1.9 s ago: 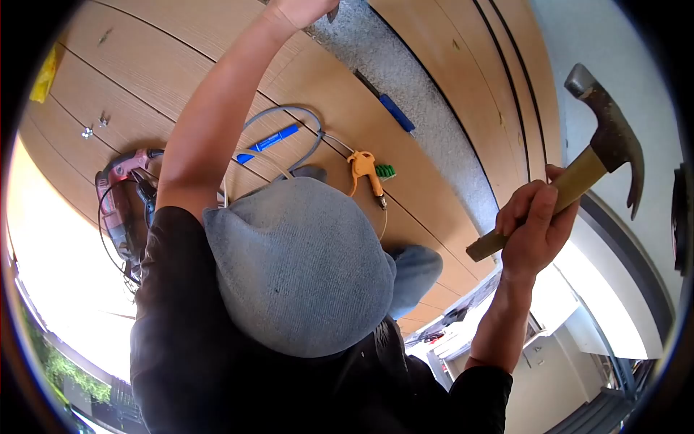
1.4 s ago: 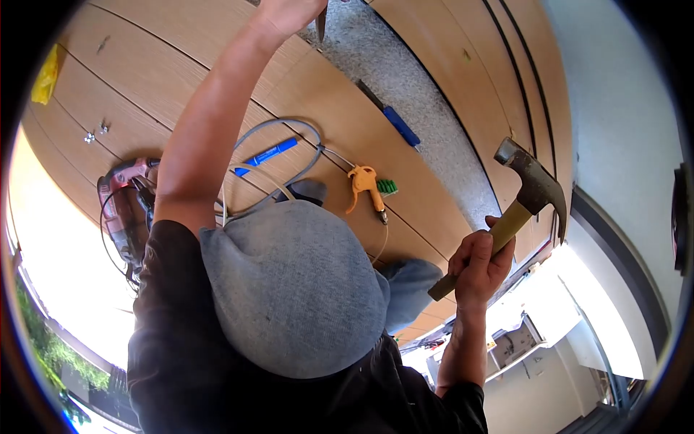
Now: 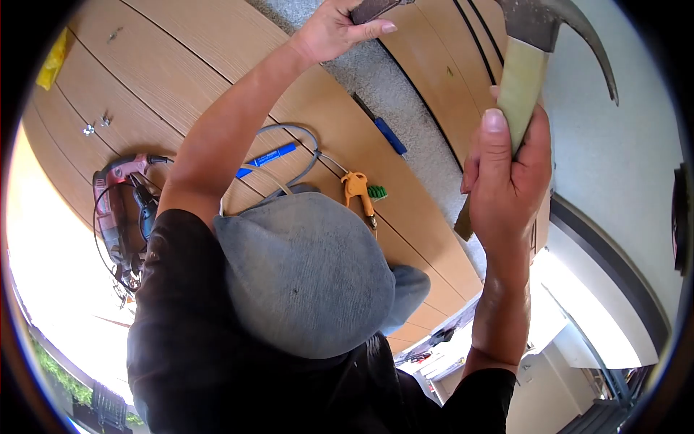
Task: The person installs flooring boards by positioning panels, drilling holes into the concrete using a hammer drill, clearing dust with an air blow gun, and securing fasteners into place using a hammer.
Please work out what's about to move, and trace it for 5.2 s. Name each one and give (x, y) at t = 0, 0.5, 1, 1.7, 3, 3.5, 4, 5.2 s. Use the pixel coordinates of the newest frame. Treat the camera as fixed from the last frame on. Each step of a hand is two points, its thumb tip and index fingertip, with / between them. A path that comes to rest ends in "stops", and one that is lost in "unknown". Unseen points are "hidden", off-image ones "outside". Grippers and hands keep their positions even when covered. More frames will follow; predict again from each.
claw hammer with yellowish handle: (523, 76) (584, 107) (538, 251) (480, 251) hidden (489, 93) (514, 192) (475, 299)
dark steel chisel: (374, 8) hidden hidden (322, 61) hidden hidden hidden (480, 276)
left hand: (389, 27)/(370, 32) (394, 38)/(376, 40) outside (386, 15)/(366, 26) unknown
right hand: (495, 112)/(489, 94) (663, 204)/(633, 184) (510, 259)/(510, 244) (454, 261)/(454, 250) unknown

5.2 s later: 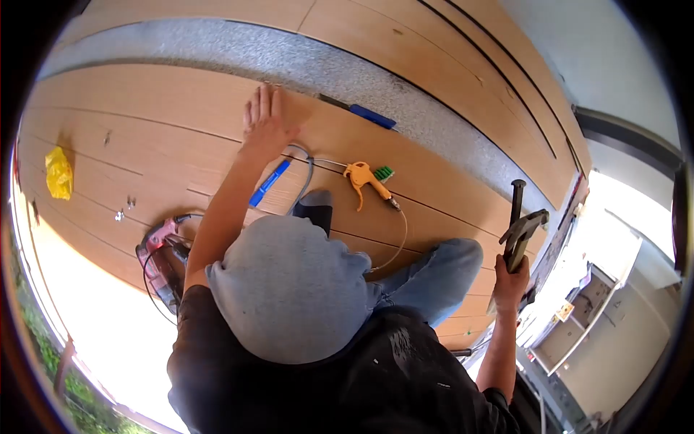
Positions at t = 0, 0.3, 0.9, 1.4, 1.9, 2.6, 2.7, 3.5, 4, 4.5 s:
claw hammer with yellowish handle: (518, 244) (481, 306) (432, 326) (439, 331) (428, 342) (436, 341) (443, 338) (534, 273) stops
dark steel chisel: (515, 217) (476, 300) (430, 323) (435, 328) (421, 341) (429, 340) (437, 337) (533, 268) stops
left hand: (300, 124)/(275, 90) (310, 154)/(295, 122) (257, 218)/(246, 211) (253, 191)/(237, 185) (217, 205)/(198, 199) (539, 164)/(533, 152) (557, 195)/(553, 184) (538, 218)/(536, 215) stops
right hand: (500, 256)/(506, 261) (474, 309)/(474, 314) (430, 327)/(428, 330) (441, 333)/(438, 337) (428, 344)/(426, 347) (441, 343)/(437, 345) (449, 340)/(446, 343) (535, 276)/(536, 278) (538, 268)/(541, 267) (545, 225)/(547, 223)

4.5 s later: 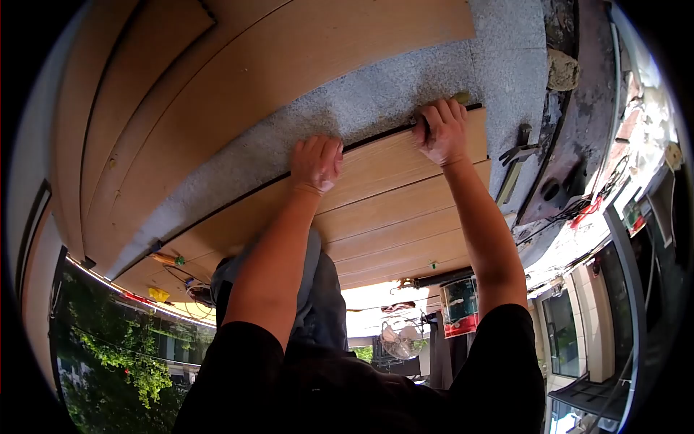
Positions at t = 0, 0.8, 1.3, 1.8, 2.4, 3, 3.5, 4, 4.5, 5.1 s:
claw hammer with yellowish handle: (512, 174) (512, 174) (512, 174) (512, 174) (512, 174) (512, 174) (525, 166) (468, 157) (461, 158) (449, 161)
small metal fastener clip: (412, 120) (412, 120) (410, 123) (406, 128) (397, 136) (386, 145) stops
left hand: (338, 148)/(337, 146) (336, 149)/(333, 148) (334, 149)/(330, 152) (362, 155)/(358, 153) (374, 153)/(374, 147) (375, 154)/(374, 148) (372, 154)/(370, 149) stops
right hand: (422, 119)/(422, 112) (420, 121)/(419, 117) (422, 119)/(424, 115) (422, 124)/(421, 121) (406, 128)/(408, 124) (516, 124)/(523, 120) (516, 180)/(527, 178) (464, 157)/(463, 152) (447, 158)/(456, 161) (433, 160)/(443, 161)

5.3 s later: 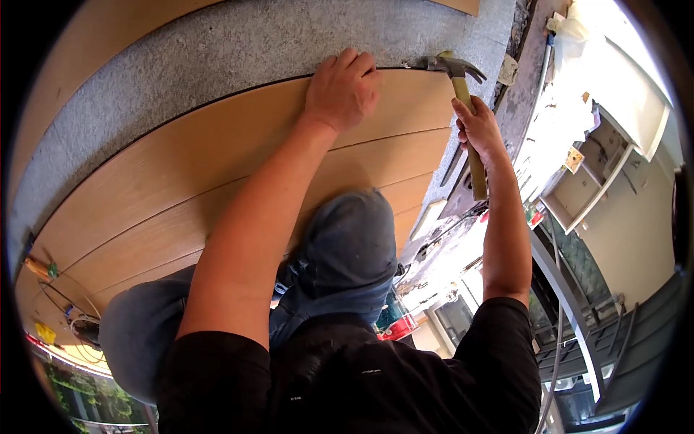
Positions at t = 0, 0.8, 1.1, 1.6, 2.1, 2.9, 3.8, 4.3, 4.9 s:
claw hammer with yellowish handle: (464, 103) (468, 104) (467, 102) (458, 103) (465, 106) (452, 106) (447, 109) (457, 104) (459, 168)
left hand: (371, 87)/(372, 87) (375, 99)/(373, 103) stops
right hand: (455, 99)/(457, 107) (458, 96)/(462, 111) (453, 90)/(454, 103) (445, 95)/(447, 109) (451, 96)/(454, 111) (439, 93)/(441, 106) (433, 98)/(438, 112) (443, 92)/(443, 105) (453, 161)/(448, 167)

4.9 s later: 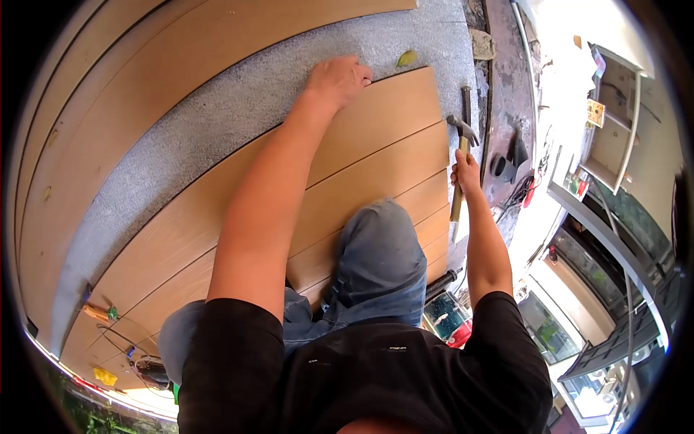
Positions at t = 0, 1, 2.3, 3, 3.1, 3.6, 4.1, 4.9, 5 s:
blue electric drill: hidden hidden (176, 403) (176, 403) (169, 392) (166, 384) (179, 412) (189, 340) (191, 335)
green tote bag: (177, 393) (177, 393) (206, 406) (206, 402) (206, 402) (206, 402) (206, 402) (206, 402) (208, 374)
orange air blow gun: (95, 312) (95, 312) (95, 312) (95, 312) (95, 312) (95, 312) (116, 344) (152, 318) (152, 318)
left hand: (366, 81)/(362, 80) (327, 77)/(324, 69) (211, 399)/(206, 401) (164, 399)/(161, 395) (170, 387)/(168, 390) (180, 381)/(170, 386) (211, 412)/(194, 422) (203, 396)/(196, 405) (213, 383)/(204, 384)
right hand: (457, 150)/(455, 158) (429, 155)/(444, 146) (413, 162)/(425, 146) (142, 289)/(125, 282) (141, 286)/(125, 280) (177, 292)/(165, 284) (177, 386)/(168, 372) (208, 371)/(199, 347) (209, 367)/(200, 344)

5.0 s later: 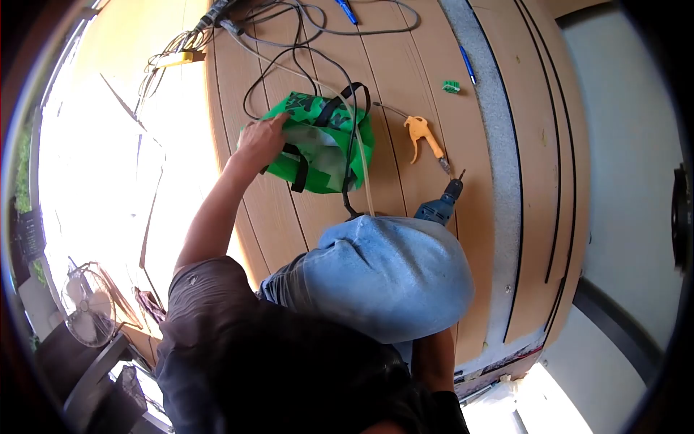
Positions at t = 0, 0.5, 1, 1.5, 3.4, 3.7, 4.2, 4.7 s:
red and black hammer drill: (220, 9) (220, 9) outside outside hidden (510, 430) (497, 396) (488, 397)
blue electric drill: (437, 210) (419, 205) (419, 205) (419, 205) hidden hidden hidden hidden
green tote bag: (317, 143) (305, 169) (305, 169) (305, 169) (305, 169) hidden hidden hidden
left hand: (285, 133)/(285, 110) (272, 46)/(265, 43) (240, 21)/(239, 23) (241, 32)/(240, 26) unknown
right hand: (430, 232)/(429, 218) (421, 222)/(427, 212) (454, 239)/(461, 229) (457, 291)/(465, 284) unknown

